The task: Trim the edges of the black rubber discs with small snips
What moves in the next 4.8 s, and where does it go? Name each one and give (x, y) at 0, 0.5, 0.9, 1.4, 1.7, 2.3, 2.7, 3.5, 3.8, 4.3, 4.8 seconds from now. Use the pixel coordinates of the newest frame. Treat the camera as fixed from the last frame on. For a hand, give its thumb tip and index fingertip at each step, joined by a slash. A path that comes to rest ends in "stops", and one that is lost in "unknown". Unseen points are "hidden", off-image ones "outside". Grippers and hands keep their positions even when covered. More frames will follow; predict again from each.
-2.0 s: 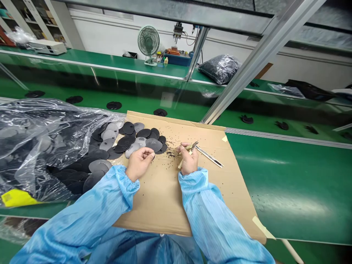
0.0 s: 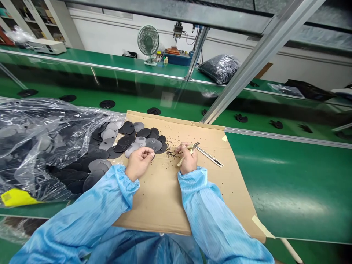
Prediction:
small snips with cream handles: (190, 151) (188, 150) (193, 150) (193, 149) (193, 150) (193, 150) (200, 152) (193, 151) (187, 151) (176, 152) (167, 155)
bunch of black rubber discs: (205, 112) (205, 112) (205, 112) (205, 112) (205, 112) (205, 112) (205, 112) (196, 105) (193, 102) (155, 145) (152, 146)
left hand: (154, 153)/(153, 153) (155, 153)/(153, 152) (148, 180)/(150, 163) (120, 174)/(113, 158) (139, 165)/(134, 151) (152, 157)/(151, 150) (183, 131)/(181, 133) unknown
right hand: (183, 144)/(182, 145) (181, 144)/(180, 147) (185, 143)/(184, 144) (184, 143)/(184, 145) (184, 143)/(184, 145) (186, 144)/(185, 147) (194, 145)/(190, 149) (189, 146)/(187, 147) unknown

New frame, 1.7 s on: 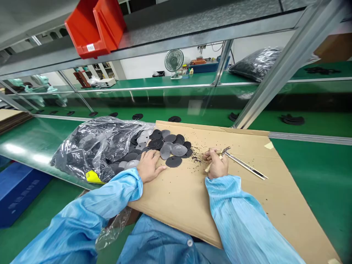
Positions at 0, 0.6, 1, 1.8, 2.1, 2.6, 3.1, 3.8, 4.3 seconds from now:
small snips with cream handles: (220, 155) (220, 156) (230, 159) (222, 158) (214, 157) (200, 157) (192, 159) (192, 160) (198, 158)
bunch of black rubber discs: (233, 117) (233, 117) (233, 117) (222, 110) (218, 108) (179, 149) (177, 149) stops
left hand: (165, 167)/(161, 154) (177, 159)/(176, 154) (208, 137)/(206, 139) unknown
right hand: (209, 148)/(210, 151) (212, 149)/(211, 153) (221, 150)/(218, 155) (217, 152)/(214, 153) unknown

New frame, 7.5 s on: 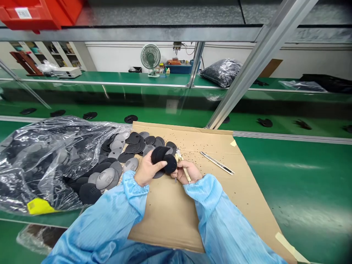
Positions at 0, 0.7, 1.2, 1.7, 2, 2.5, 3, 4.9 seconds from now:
small snips with cream handles: (181, 163) (181, 158) (182, 157) (178, 162) (177, 166) (174, 168) (199, 153) (196, 148)
bunch of black rubber discs: (164, 160) (161, 158) (164, 161) (159, 157) (162, 160) (162, 159) (157, 154) (157, 119)
bunch of black rubber discs: (227, 120) (227, 120) hidden hidden hidden hidden hidden (206, 123)
left hand: (165, 160)/(161, 150) (165, 160)/(161, 153) (167, 164)/(164, 158) (162, 157)/(161, 155) (163, 159)/(165, 157) (164, 160)/(166, 159) (163, 154)/(160, 148) (172, 119)/(167, 119)
right hand: (176, 164)/(173, 162) (171, 159)/(173, 159) (167, 162)/(173, 157) (168, 161)/(168, 156) (169, 163)/(168, 160) (170, 166)/(166, 163) (191, 149)/(191, 149) (189, 147)/(195, 141)

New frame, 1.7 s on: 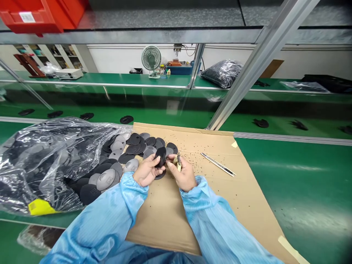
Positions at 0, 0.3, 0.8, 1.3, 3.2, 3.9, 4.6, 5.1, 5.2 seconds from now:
small snips with cream handles: (179, 163) (177, 168) (175, 170) (199, 155) (196, 149) (170, 165) (169, 165) (173, 163) (174, 162)
bunch of black rubber discs: (160, 158) (162, 161) (163, 160) (158, 155) (158, 120) stops
bunch of black rubber discs: hidden hidden hidden hidden (184, 126) (153, 158) stops
left hand: (163, 158)/(161, 156) (164, 160)/(165, 158) (164, 161)/(166, 160) (163, 155)/(160, 149) (172, 120)/(168, 120) (155, 155)/(152, 146) (155, 154)/(153, 146) (153, 151)/(150, 149) (154, 153)/(148, 150)
right hand: (169, 163)/(169, 157) (170, 164)/(168, 161) (170, 167)/(167, 164) (192, 151)/(192, 150) (189, 148)/(195, 142) (166, 166)/(165, 156) (169, 165)/(165, 157) (171, 162)/(167, 157) (172, 161)/(169, 155)

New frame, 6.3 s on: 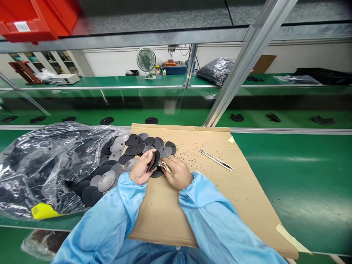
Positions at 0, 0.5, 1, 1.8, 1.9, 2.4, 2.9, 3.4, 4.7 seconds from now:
small snips with cream handles: (165, 166) (164, 167) (163, 167) (164, 169) (163, 169) (161, 159) (161, 160) (153, 171) (178, 157)
bunch of black rubber discs: (154, 160) (153, 161) (152, 162) (153, 163) (153, 163) (147, 157) (145, 152) (146, 148) (158, 158)
left hand: (154, 152)/(155, 151) (155, 153)/(155, 153) (155, 154)/(155, 152) (156, 155)/(156, 153) (156, 155)/(157, 153) (148, 154)/(152, 150) (142, 146)/(142, 147) (145, 149)/(141, 149) (162, 160)/(158, 154)
right hand: (164, 167)/(160, 161) (163, 168)/(160, 162) (163, 168)/(159, 162) (169, 171)/(163, 167) (169, 171)/(162, 166) (163, 162)/(158, 154) (160, 164)/(158, 155) (157, 173)/(150, 167) (169, 158)/(170, 159)

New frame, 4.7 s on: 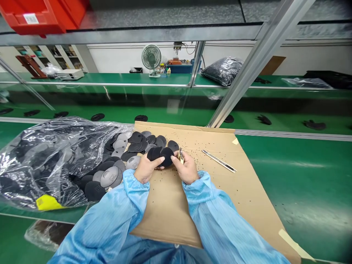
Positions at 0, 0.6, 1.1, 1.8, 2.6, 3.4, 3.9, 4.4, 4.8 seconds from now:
small snips with cream handles: (181, 156) (179, 158) (179, 157) (176, 161) (189, 155) (198, 151) (203, 153) (195, 150) (185, 153)
bunch of black rubber discs: (161, 156) (161, 158) (162, 160) (162, 156) (166, 150) (159, 117) stops
bunch of black rubber discs: (229, 119) (229, 119) (229, 119) (229, 119) (229, 119) (229, 119) (216, 112) (206, 107) (167, 154)
left hand: (165, 158)/(161, 153) (165, 159)/(163, 153) (166, 161)/(164, 155) (163, 154)/(163, 155) (165, 149)/(159, 146) (202, 119)/(200, 117) unknown
right hand: (172, 157)/(173, 158) (170, 158)/(171, 159) (167, 160)/(170, 155) (168, 160)/(167, 157) (183, 151)/(183, 148) (196, 146)/(198, 144) (200, 146)/(201, 144) (189, 143)/(198, 140) (178, 151)/(182, 141)

